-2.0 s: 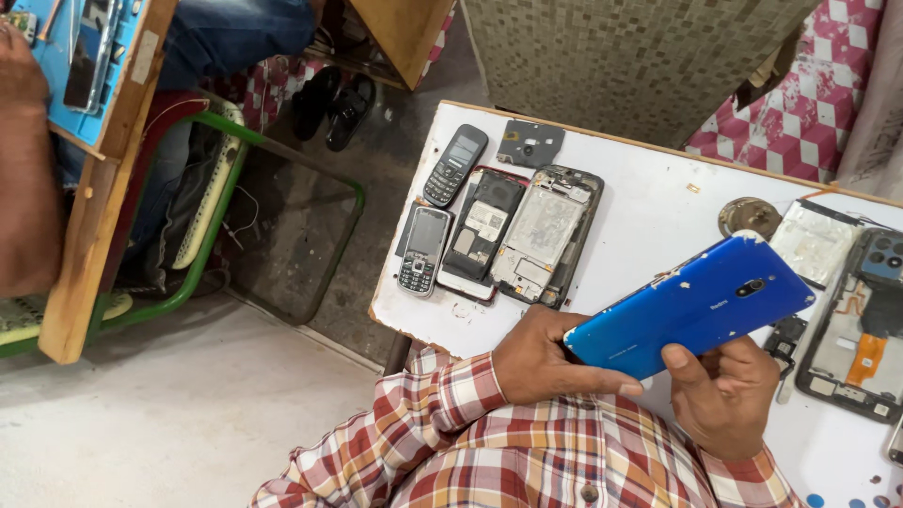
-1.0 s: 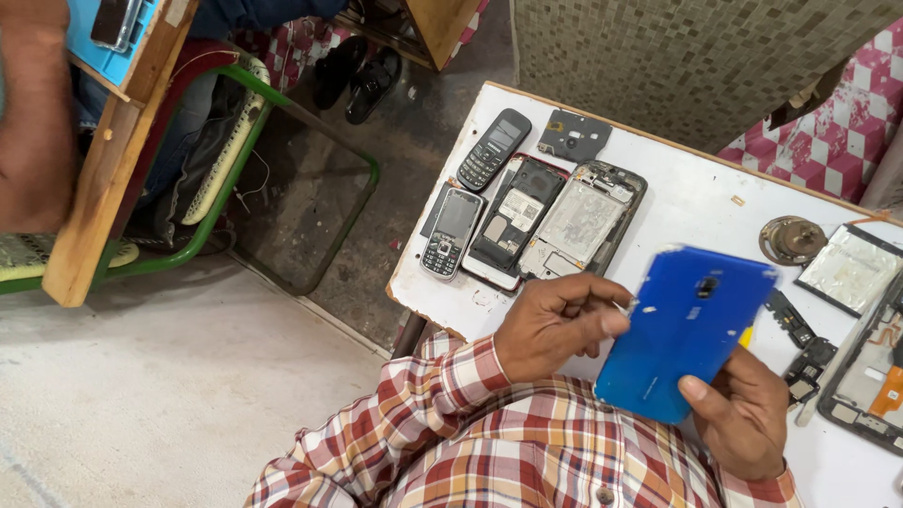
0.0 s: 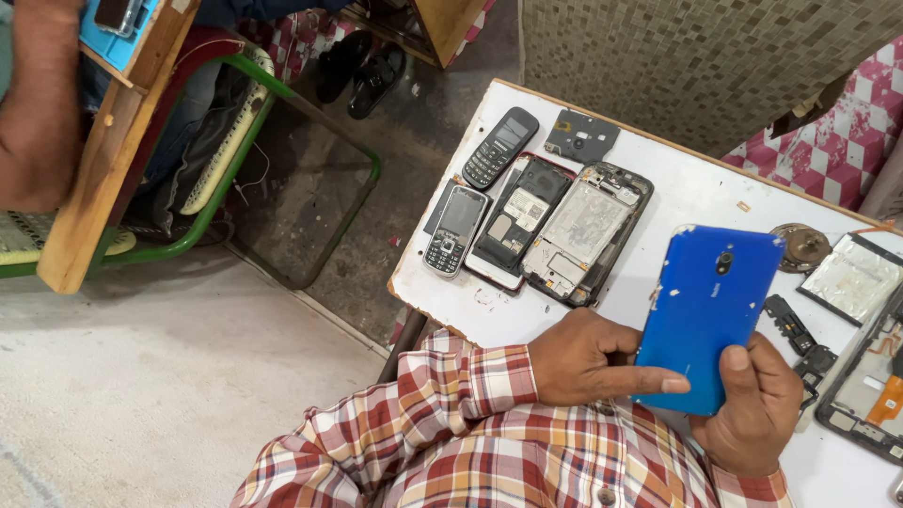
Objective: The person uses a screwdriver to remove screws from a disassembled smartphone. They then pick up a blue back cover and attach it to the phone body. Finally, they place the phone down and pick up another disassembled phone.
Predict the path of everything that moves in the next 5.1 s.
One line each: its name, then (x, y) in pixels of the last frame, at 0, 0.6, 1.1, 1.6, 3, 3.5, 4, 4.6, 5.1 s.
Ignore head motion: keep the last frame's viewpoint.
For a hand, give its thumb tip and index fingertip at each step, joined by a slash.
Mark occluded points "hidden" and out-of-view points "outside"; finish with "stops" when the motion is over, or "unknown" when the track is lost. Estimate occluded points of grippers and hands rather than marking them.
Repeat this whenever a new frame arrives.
blue Redmi smartphone: (705, 319) (694, 301) (724, 350) (701, 372) (630, 288) (621, 261) (718, 269) outside (873, 410)
left hand: (670, 389)/(635, 391) (660, 396)/(645, 384) (662, 405)/(608, 398) (681, 387)/(684, 382) (632, 264)/(620, 259) (629, 294)/(626, 296) (680, 349)/(669, 344) (679, 389)/(665, 365) (675, 391)/(662, 368)
right hand: (741, 350)/(704, 345) (702, 348)/(691, 329) (799, 355)/(783, 319) (800, 357)/(768, 345) (646, 351)/(625, 347) (631, 353)/(644, 376) (711, 347)/(683, 352) outside (856, 479)/(845, 504)

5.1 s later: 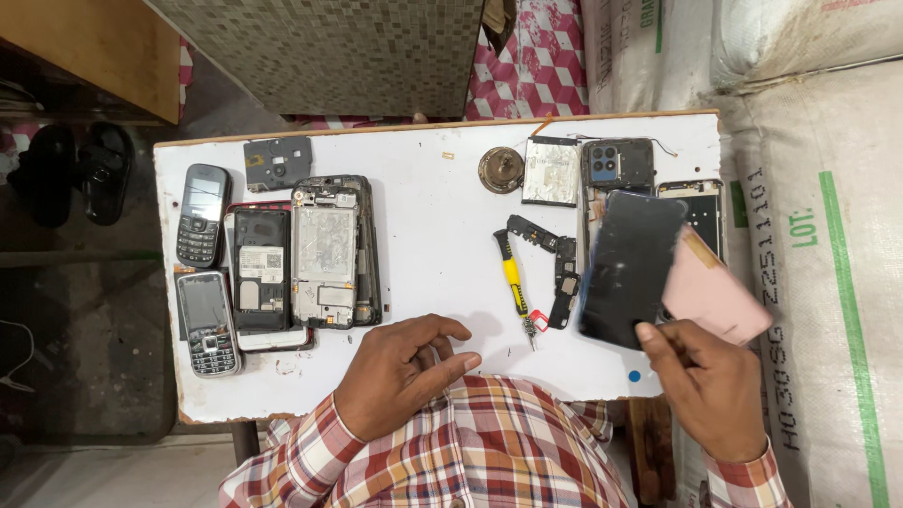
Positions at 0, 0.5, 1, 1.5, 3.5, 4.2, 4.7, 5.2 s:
blue Redmi smartphone: (631, 270) (611, 271) (611, 271) (611, 271) (611, 271) (587, 287) (624, 256) (606, 271)
pink phone back cover: (710, 286) (701, 280) (738, 277) (683, 270) (650, 304) stops
disassembled phone with orange flex cable and blue camera block: (615, 181) (615, 181) (615, 181) (615, 181) hidden (391, 291) (372, 310) (388, 339)
left hand: (471, 361)/(462, 340) (472, 359)/(463, 339) (473, 359)/(464, 339) (479, 365)/(469, 342) (489, 351)/(497, 290) (411, 330)/(431, 303) (414, 339)/(430, 308) (420, 356)/(445, 336)
right hand: (645, 332)/(653, 353) (682, 310)/(732, 267) (775, 277)/(787, 268) (702, 245)/(734, 227) unknown

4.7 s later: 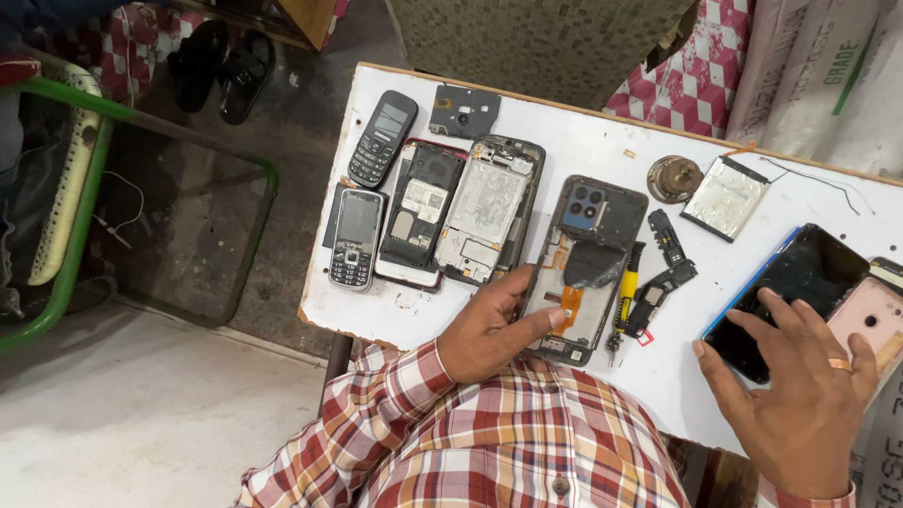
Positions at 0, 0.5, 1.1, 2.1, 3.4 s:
blue Redmi smartphone: (785, 303) (816, 310) stops
disassembled phone with orange flex cable and blue camera block: (580, 270) (593, 303) (601, 307) (573, 290) (562, 305)
yellow and black screwdriver: (626, 294) (626, 294) (626, 294) (641, 302) (689, 361)
left hand: (557, 313)/(573, 289) (566, 330)/(583, 320) (568, 329)/(582, 328) (563, 289)/(560, 259) (557, 283)/(557, 247)
right hand: (707, 355)/(743, 328) (624, 300)/(667, 228) (639, 303)/(685, 232) (630, 308)/(670, 312) (652, 327)/(686, 325)

